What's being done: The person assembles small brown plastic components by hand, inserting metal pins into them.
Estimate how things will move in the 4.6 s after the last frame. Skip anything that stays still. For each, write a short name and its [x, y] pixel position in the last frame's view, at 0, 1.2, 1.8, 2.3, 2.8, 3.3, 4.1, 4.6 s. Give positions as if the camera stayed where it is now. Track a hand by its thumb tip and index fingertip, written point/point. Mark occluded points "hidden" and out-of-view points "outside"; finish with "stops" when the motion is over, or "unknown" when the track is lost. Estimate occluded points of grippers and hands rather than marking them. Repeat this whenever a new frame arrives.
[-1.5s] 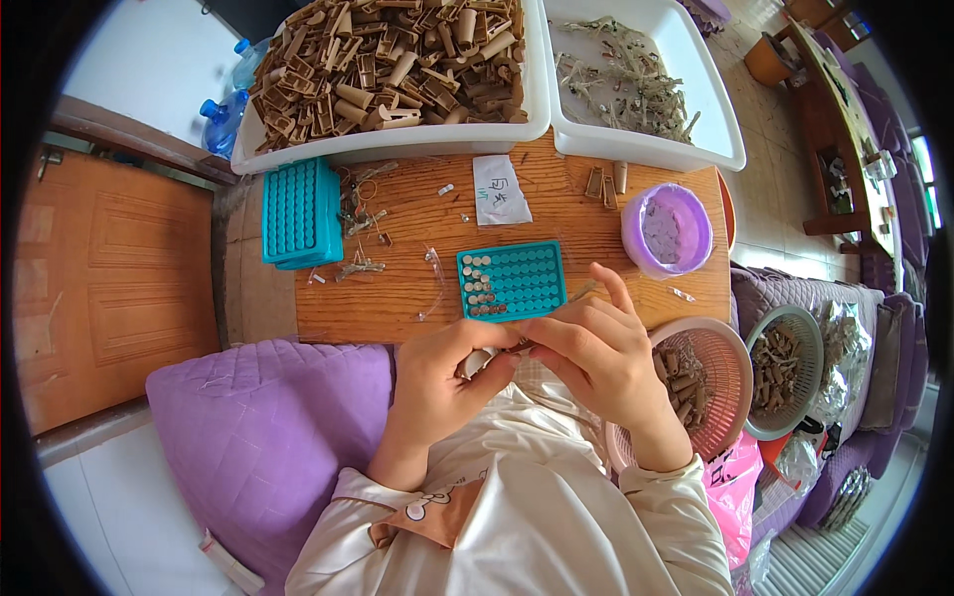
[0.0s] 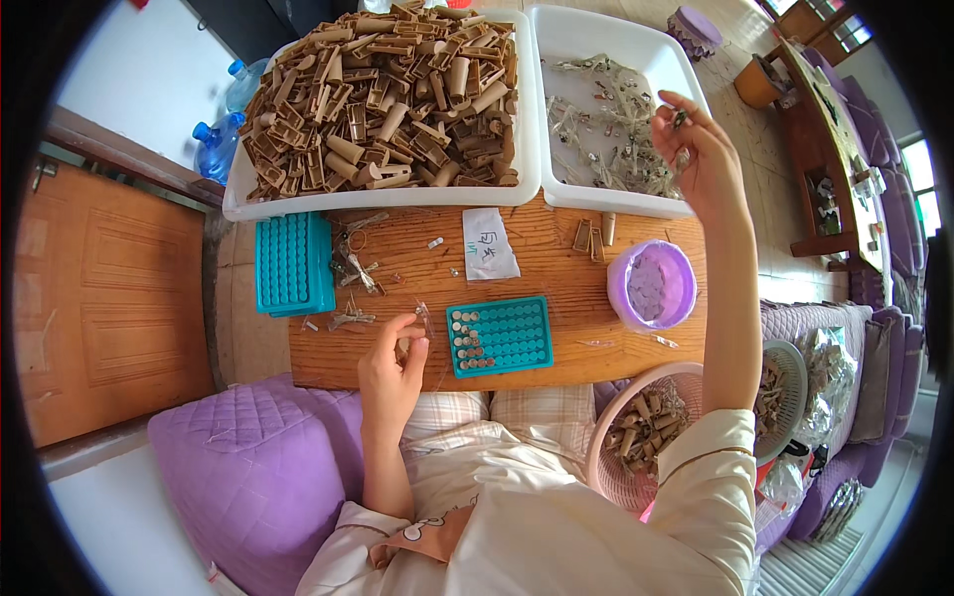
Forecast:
brown plastic casing half: hidden [477, 395] [469, 400] [480, 410] [476, 396] [459, 384] [435, 358] [449, 376]
LED wire light string: [680, 134] [487, 393] [481, 398] [485, 413] [478, 400] [463, 386] hidden hidden
left hand: [421, 338]/[410, 317] [484, 399]/[475, 374] [452, 418]/[454, 374] [488, 434]/[481, 380] [470, 406]/[464, 363] [448, 388]/[446, 354] [430, 352]/[431, 327] [447, 377]/[453, 352]
right hand: [680, 124]/[661, 96] [500, 396]/[495, 375] [487, 406]/[494, 393] [501, 424]/[501, 417] [497, 409]/[501, 381] [494, 397]/[490, 359] [504, 361]/[506, 344] [466, 372]/[469, 364]

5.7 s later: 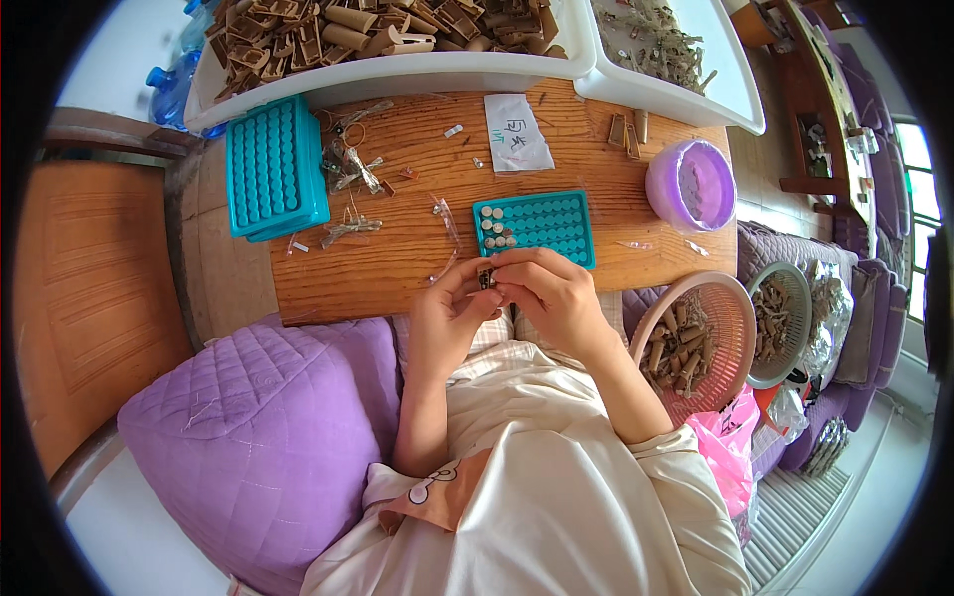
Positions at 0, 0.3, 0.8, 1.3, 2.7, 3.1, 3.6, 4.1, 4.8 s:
brown plastic casing half: [487, 282] [460, 275] [479, 286] [512, 304] [463, 275] [460, 275] [472, 286] stops
brown plastic casing cover: [617, 130] [617, 130] [617, 130] [617, 130] [497, 224] [478, 276] [481, 284] [472, 285] [470, 287]
LED wire light string: hidden hidden hidden hidden [460, 250] [463, 248] hidden hidden [496, 284]
left hand: [493, 288]/[492, 264] [463, 273]/[472, 260] [482, 284]/[484, 262] [518, 314]/[517, 289] [445, 276]/[448, 246] [453, 288]/[447, 249] [482, 301]/[480, 257] [454, 293]/[477, 265] [436, 279]/[481, 265]
right hand: [507, 287]/[509, 277] [520, 239]/[515, 222] [504, 276]/[505, 269] [526, 297]/[520, 266] [515, 247]/[511, 220] [490, 298]/[498, 271] [487, 303]/[502, 274] [476, 310]/[484, 275] [674, 181]/[670, 171]

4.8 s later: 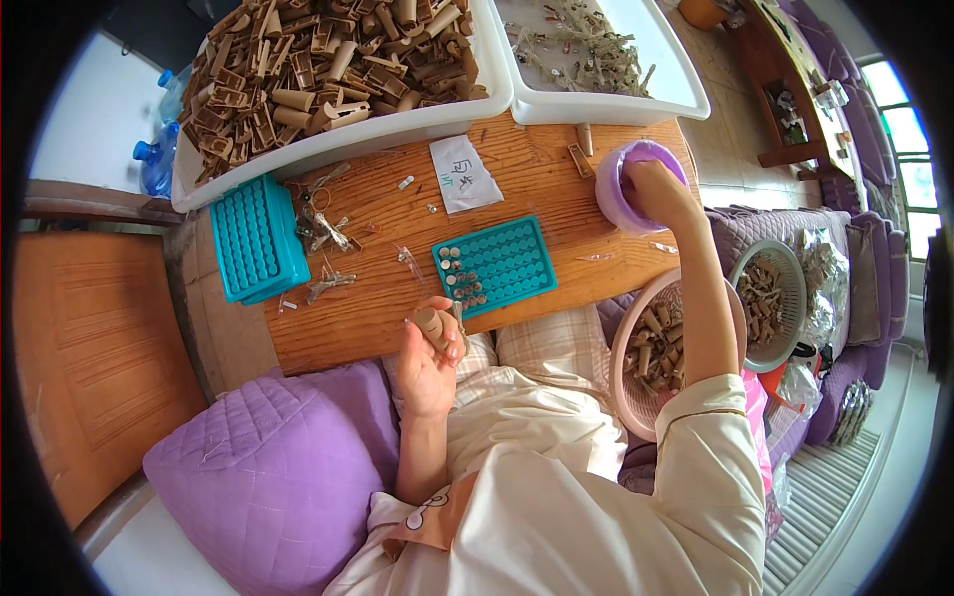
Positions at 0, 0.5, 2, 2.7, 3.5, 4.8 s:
brown plastic casing half: [431, 325] [490, 316] [552, 329] [621, 336] hidden hidden
brown plastic casing cover: [432, 323] [499, 315] [561, 331] [631, 339] hidden hidden
LED wire light string: [458, 317] [524, 347] hidden hidden hidden hidden
left hand: [402, 321]/[442, 302] [465, 317]/[479, 289] [537, 311]/[556, 308] [620, 326]/[628, 319] [479, 199]/[482, 172] [399, 79]/[377, 76]
right hand: [628, 186]/[623, 177] [653, 175]/[649, 165] [567, 307]/[569, 303] [634, 325]/[624, 310] [715, 328]/[702, 299] [624, 14]/[610, 3]

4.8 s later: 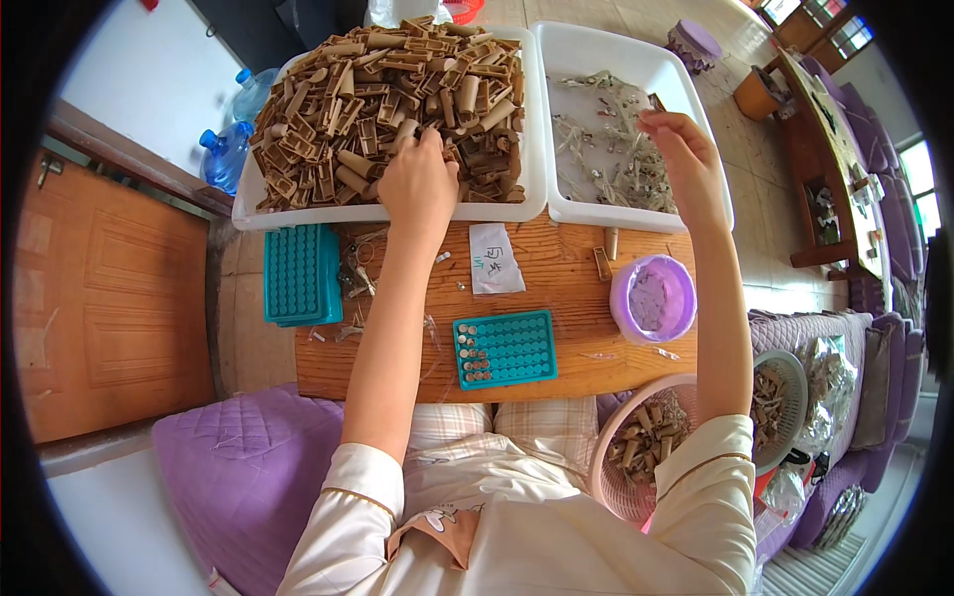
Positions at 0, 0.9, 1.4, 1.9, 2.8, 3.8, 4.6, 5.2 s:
brown plastic casing half: hidden [529, 401] [527, 417] [507, 423] [478, 396] [456, 379] [421, 373] [439, 385]
LED wire light string: [654, 107] [585, 353] [575, 374] [577, 398] hidden hidden [439, 372] hidden
left hand: [452, 163]/[433, 156] [538, 410]/[526, 383] [521, 425]/[512, 399] [519, 445]/[504, 385] [473, 405]/[474, 362] [456, 390]/[452, 355] [418, 369]/[424, 349] [434, 377]/[445, 359]
right hand: [661, 130]/[649, 117] [544, 411]/[547, 387] [536, 428]/[547, 408] [527, 433]/[535, 423] [501, 415]/[500, 387] [460, 387]/[456, 349] [471, 344]/[469, 337] [453, 384]/[441, 375]

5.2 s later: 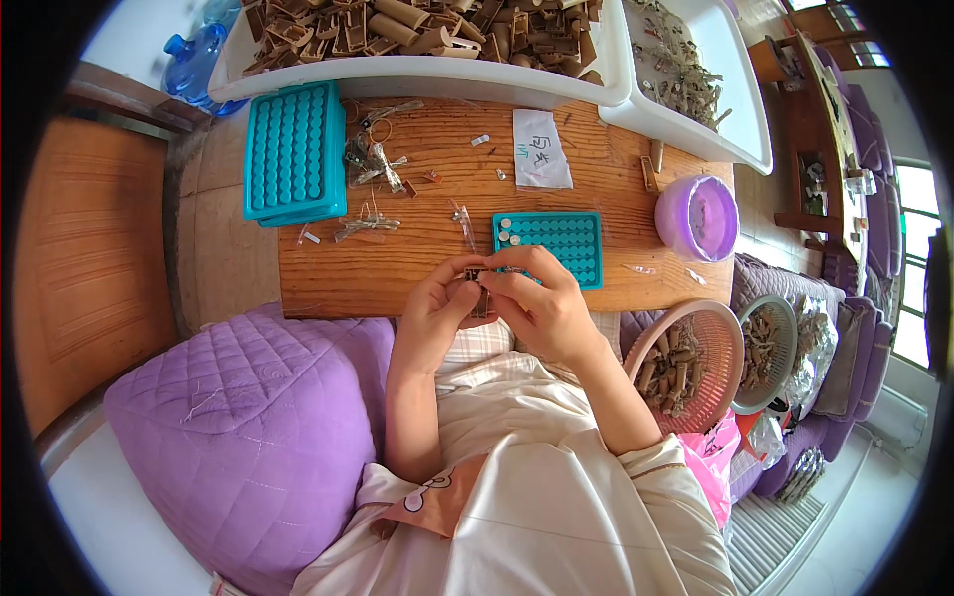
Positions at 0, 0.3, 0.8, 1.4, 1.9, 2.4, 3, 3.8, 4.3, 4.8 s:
brown plastic casing half: [477, 292] [467, 290] [484, 291] [518, 312] [459, 296] [488, 291] [527, 324] [484, 299] [462, 286] [476, 287]
brown plastic casing cover: [648, 174] [648, 174] [648, 174] [648, 174] [648, 174] [648, 174] [638, 170] [620, 164] [477, 280] [485, 287]
left hand: [474, 282]/[484, 260] [464, 276]/[482, 263] [483, 280]/[493, 261] [520, 323]/[525, 299] [459, 290]/[474, 270] [493, 298]/[496, 269] [532, 339]/[543, 309] [484, 294]/[491, 263] [444, 289]/[443, 250] [481, 308]/[467, 261]
right hand: [500, 290]/[491, 279] [530, 227]/[528, 206] [522, 250]/[525, 242] [531, 307]/[534, 286] [519, 241]/[522, 233] [499, 293]/[507, 284] [544, 315]/[541, 274] [629, 160]/[624, 146] [495, 301]/[505, 279] [493, 305]/[502, 280]

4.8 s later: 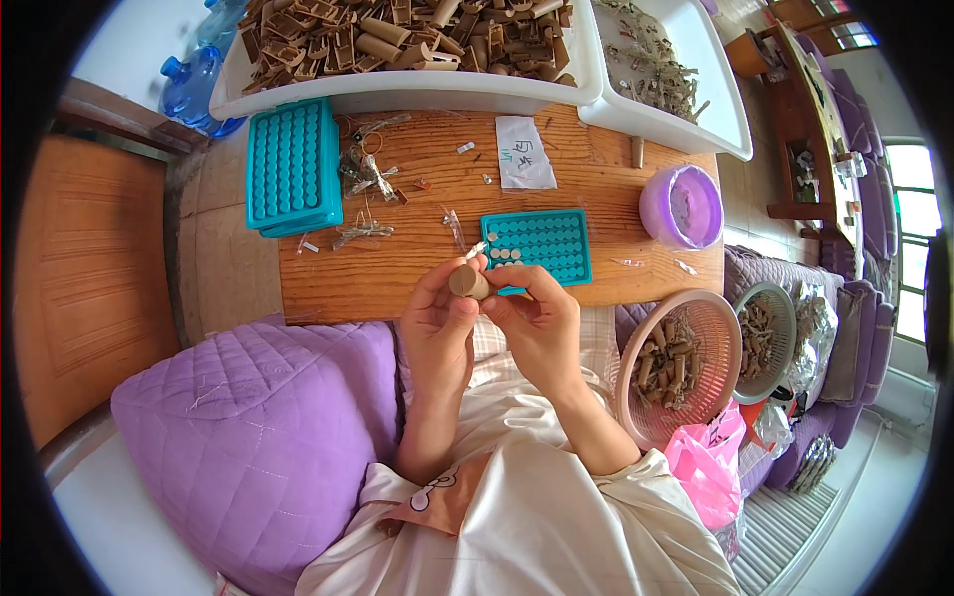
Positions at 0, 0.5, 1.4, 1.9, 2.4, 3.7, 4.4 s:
brown plastic casing half: [465, 283] [473, 286] [486, 316] [502, 307] [533, 318] [549, 319] [565, 324]
brown plastic casing cover: [473, 282] [483, 287] [489, 310] [521, 305] [569, 319] [606, 328] [604, 331]
LED wire light string: [477, 250] [490, 255] [471, 275] hidden hidden [521, 282] [590, 355]
left hand: [470, 301]/[455, 259] [478, 307]/[466, 263] [499, 334]/[496, 285] [489, 324]/[515, 289] [504, 309]/[545, 304] [556, 327]/[559, 296] [543, 310]/[569, 299]
right hand: [483, 300]/[489, 275] [491, 306]/[502, 282] [486, 336]/[492, 305] [497, 331]/[507, 291] [546, 373]/[546, 345] [680, 194]/[668, 179] [611, 287]/[611, 280]

